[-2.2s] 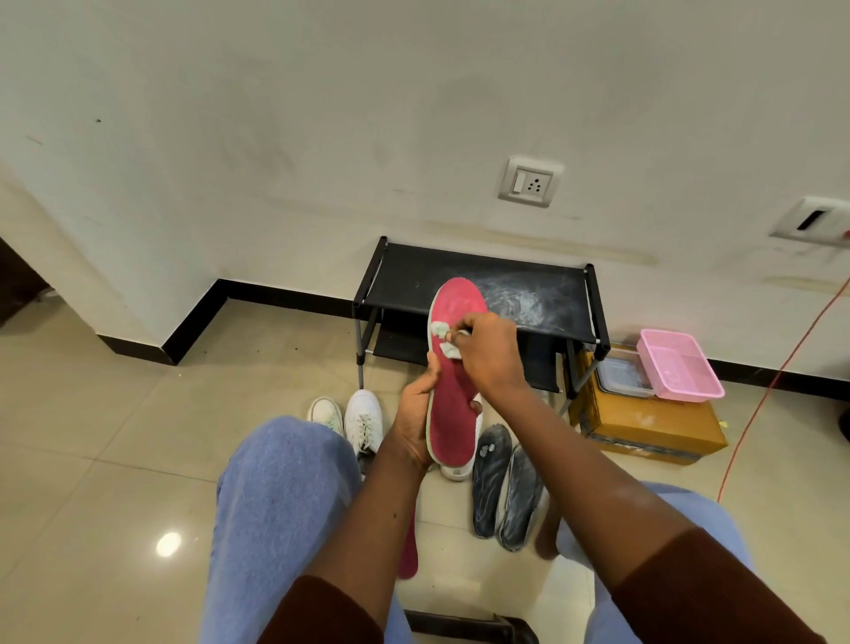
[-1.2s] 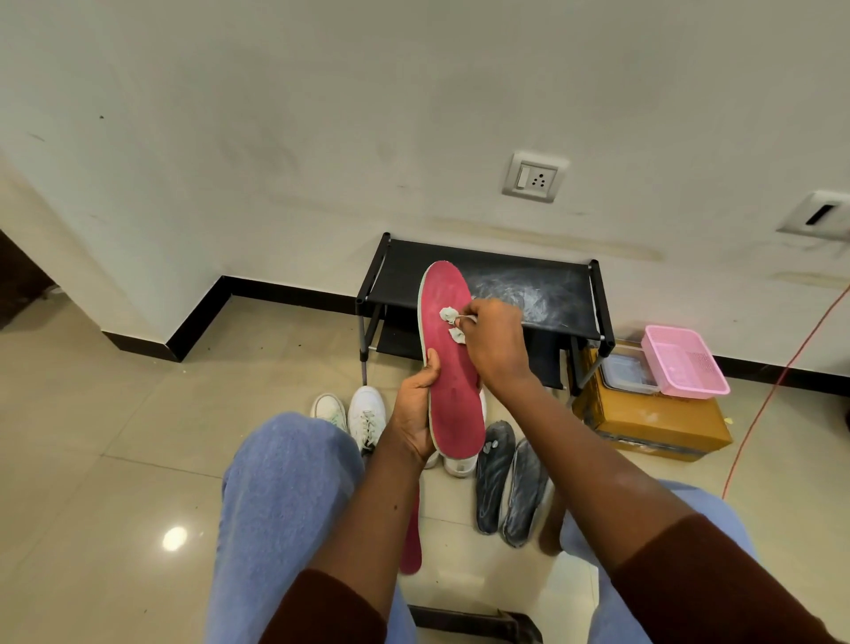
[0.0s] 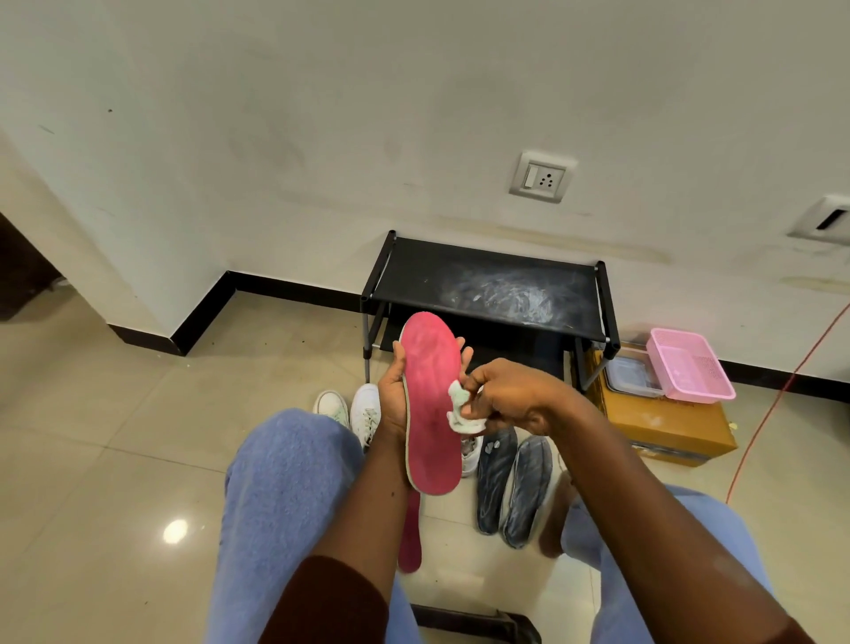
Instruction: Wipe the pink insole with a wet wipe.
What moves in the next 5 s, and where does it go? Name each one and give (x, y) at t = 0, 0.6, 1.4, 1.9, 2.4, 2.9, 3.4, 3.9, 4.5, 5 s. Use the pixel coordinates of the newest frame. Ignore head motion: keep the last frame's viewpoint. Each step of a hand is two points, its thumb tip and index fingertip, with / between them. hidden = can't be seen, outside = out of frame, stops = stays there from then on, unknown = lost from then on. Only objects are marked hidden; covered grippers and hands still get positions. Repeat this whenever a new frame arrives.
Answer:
pink insole: (432, 402) (443, 414) (448, 417) (447, 414) (468, 407) (468, 407) (480, 410) (478, 400) (489, 393) (466, 389)
white wet wipe: (462, 409) (430, 358) (446, 348) (442, 386) (471, 323) (464, 351) (481, 313) (479, 339) (498, 296) (471, 352)
left hand: (420, 333)/(461, 342) (435, 342)/(466, 358) (423, 353)/(471, 362) (420, 337)/(476, 350) (439, 337)/(488, 340) (439, 321)/(503, 333) (459, 329)/(512, 337) (458, 317)/(514, 329) (466, 311)/(520, 317) (448, 312)/(499, 323)
right hand: (466, 412)/(460, 400) (440, 358)/(428, 359) (448, 346)/(445, 343) (454, 384)/(434, 383) (480, 319)/(476, 320) (478, 343)/(449, 330) (493, 307)/(481, 302) (497, 346)/(469, 322) (510, 295)/(506, 300) (484, 351)/(463, 338)

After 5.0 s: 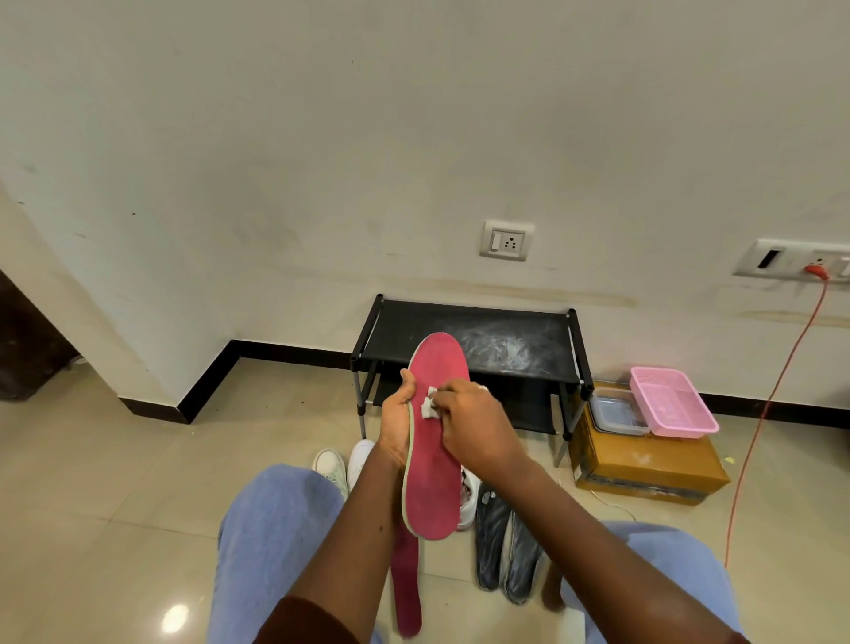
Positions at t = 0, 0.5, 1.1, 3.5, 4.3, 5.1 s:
pink insole: (429, 437) (445, 434) (418, 417) (436, 440) (437, 443) (437, 449)
white wet wipe: (430, 404) (445, 363) (427, 430) (423, 377) (432, 366) (445, 357)
left hand: (410, 370)/(452, 377) (412, 368)/(458, 368) (395, 376)/(419, 372) (430, 381)/(438, 391) (419, 371)/(461, 374) (430, 371)/(468, 384)
right hand: (440, 402)/(424, 392) (455, 381)/(451, 381) (439, 423)/(450, 445) (428, 369)/(420, 361) (438, 360)/(431, 341) (448, 350)/(449, 346)

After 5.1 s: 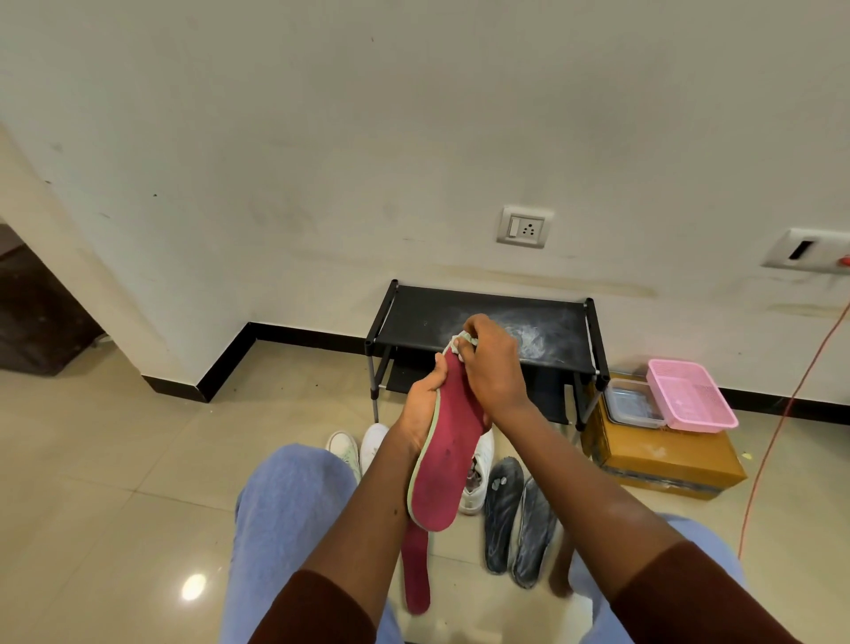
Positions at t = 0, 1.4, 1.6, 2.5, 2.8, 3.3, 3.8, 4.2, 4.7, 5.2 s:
pink insole: (452, 432) (448, 427) (460, 433) (442, 417) (462, 428) (446, 428) (447, 443) (453, 443) (439, 442) (445, 440)
white wet wipe: (461, 341) (443, 362) (463, 328) (453, 365) (434, 339) (434, 361) (446, 355) (455, 350) (427, 364) (451, 350)
left hand: (446, 355)/(484, 369) (424, 353)/(463, 357) (436, 356)/(470, 359) (410, 351)/(448, 353) (430, 360)/(465, 363) (411, 345)/(455, 351) (428, 351)/(466, 355) (435, 360)/(473, 369) (408, 348)/(458, 362) (417, 366)/(458, 371)
right hand: (464, 334)/(465, 331) (443, 361)/(442, 360) (467, 321)/(466, 321) (456, 352)/(458, 363) (443, 328)/(438, 334) (426, 354)/(419, 352) (437, 358)/(425, 356) (471, 348)/(455, 345) (435, 371)/(429, 353) (456, 359)/(452, 366)

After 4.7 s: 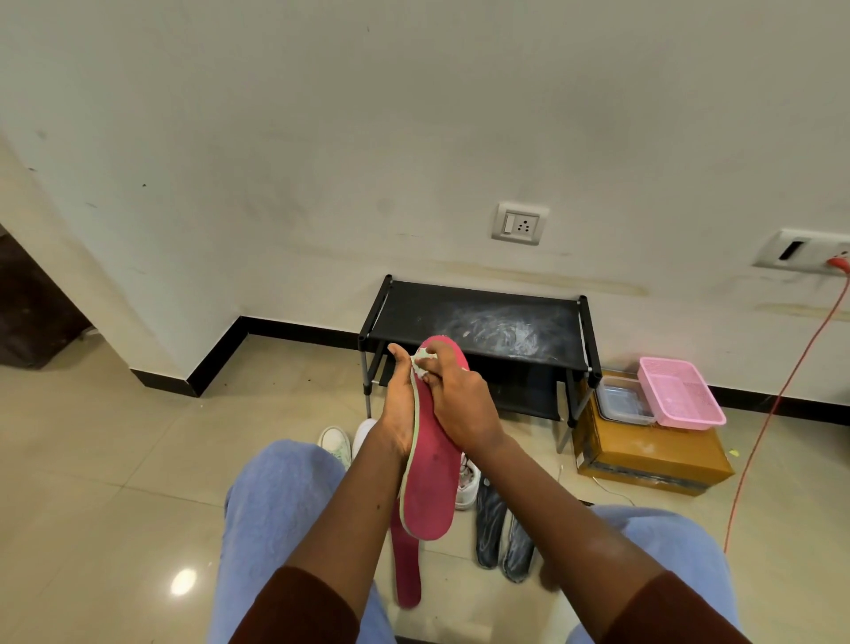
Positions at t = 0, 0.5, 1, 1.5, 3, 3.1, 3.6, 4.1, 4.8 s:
pink insole: (432, 438) (438, 436) (417, 427) (429, 396) (407, 349) (400, 345) (415, 348) (420, 338) (417, 350)
white wet wipe: (421, 360) (445, 346) (406, 393) (426, 344) (405, 381) (397, 391) (402, 394) (410, 402) (406, 404)
left hand: (402, 344)/(452, 358) (410, 361)/(452, 367) (389, 353)/(434, 367) (408, 357)/(449, 356) (382, 337)/(425, 334) (377, 333)/(415, 326) (396, 334)/(439, 342) (396, 342)/(440, 342) (398, 346)/(443, 349)
right hand: (429, 367)/(423, 349) (450, 355)/(445, 362) (413, 402)/(408, 398) (432, 343)/(425, 331) (415, 386)/(404, 391) (416, 401)/(402, 403) (421, 393)/(406, 386) (429, 398)/(410, 397) (422, 408)/(408, 405)

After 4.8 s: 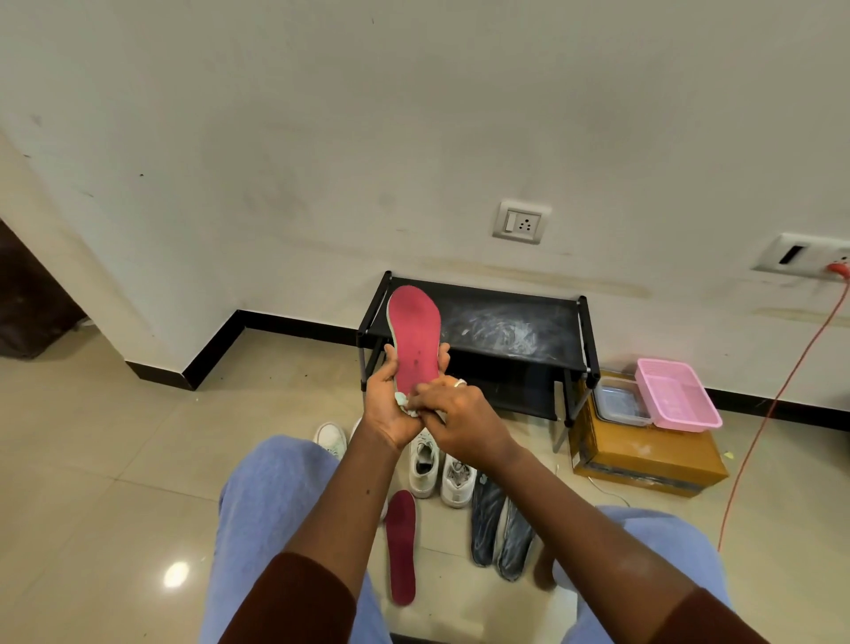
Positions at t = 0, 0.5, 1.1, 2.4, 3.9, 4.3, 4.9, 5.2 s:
pink insole: (417, 348) (412, 361) (409, 362) (424, 391) (441, 433) (438, 436) (441, 427) (448, 431)
white wet wipe: (405, 402) (403, 404) (407, 399) (412, 417) (445, 379) (437, 392) (426, 438) (441, 385)
left hand: (398, 344)/(443, 347) (391, 348)/(436, 356) (397, 346)/(439, 359) (409, 371)/(444, 377) (428, 407)/(459, 408) (424, 408)/(454, 410) (420, 403)/(455, 413) (431, 404)/(460, 404)
right hand: (422, 407)/(407, 403) (418, 415)/(399, 400) (419, 408)/(403, 391) (414, 414)/(404, 403) (446, 382)/(443, 378) (446, 387)/(439, 378) (433, 450)/(427, 445) (449, 394)/(447, 393)

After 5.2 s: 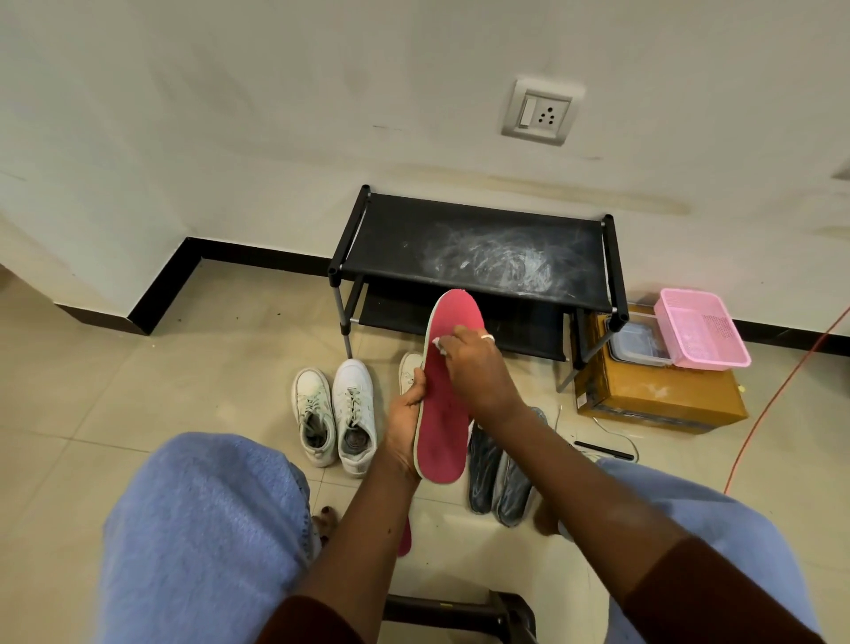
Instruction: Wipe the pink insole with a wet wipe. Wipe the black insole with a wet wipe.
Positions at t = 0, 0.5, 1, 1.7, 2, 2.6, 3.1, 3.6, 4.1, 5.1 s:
pink insole: (445, 388) (435, 382) (441, 427) (436, 505) (432, 504) (433, 497) stops
white wet wipe: (438, 345) (425, 398) (453, 466) (441, 537) (436, 534) (485, 501) (491, 498) (487, 463) (516, 396) (418, 400)
black insole: (482, 465) (482, 465) (482, 465) (482, 465) (482, 465) (497, 381) (520, 376) (646, 288) (563, 468) (553, 354)
left hand: (426, 372)/(464, 373) (416, 381)/(450, 383) (428, 415)/(439, 424) (421, 505)/(424, 503) (415, 502)/(416, 502) (475, 474)/(469, 471) (487, 476)/(489, 477) (476, 421)/(497, 426) (469, 367)/(503, 348) (432, 303)/(512, 311)
right hand: (449, 357)/(446, 356) (428, 390)/(419, 383) (461, 470)/(441, 455) (451, 538)/(438, 530) (440, 529)/(432, 527) (484, 497)/(478, 493) (495, 505)/(489, 490) (491, 470)/(477, 456) (515, 403)/(507, 393) (439, 403)/(420, 393)

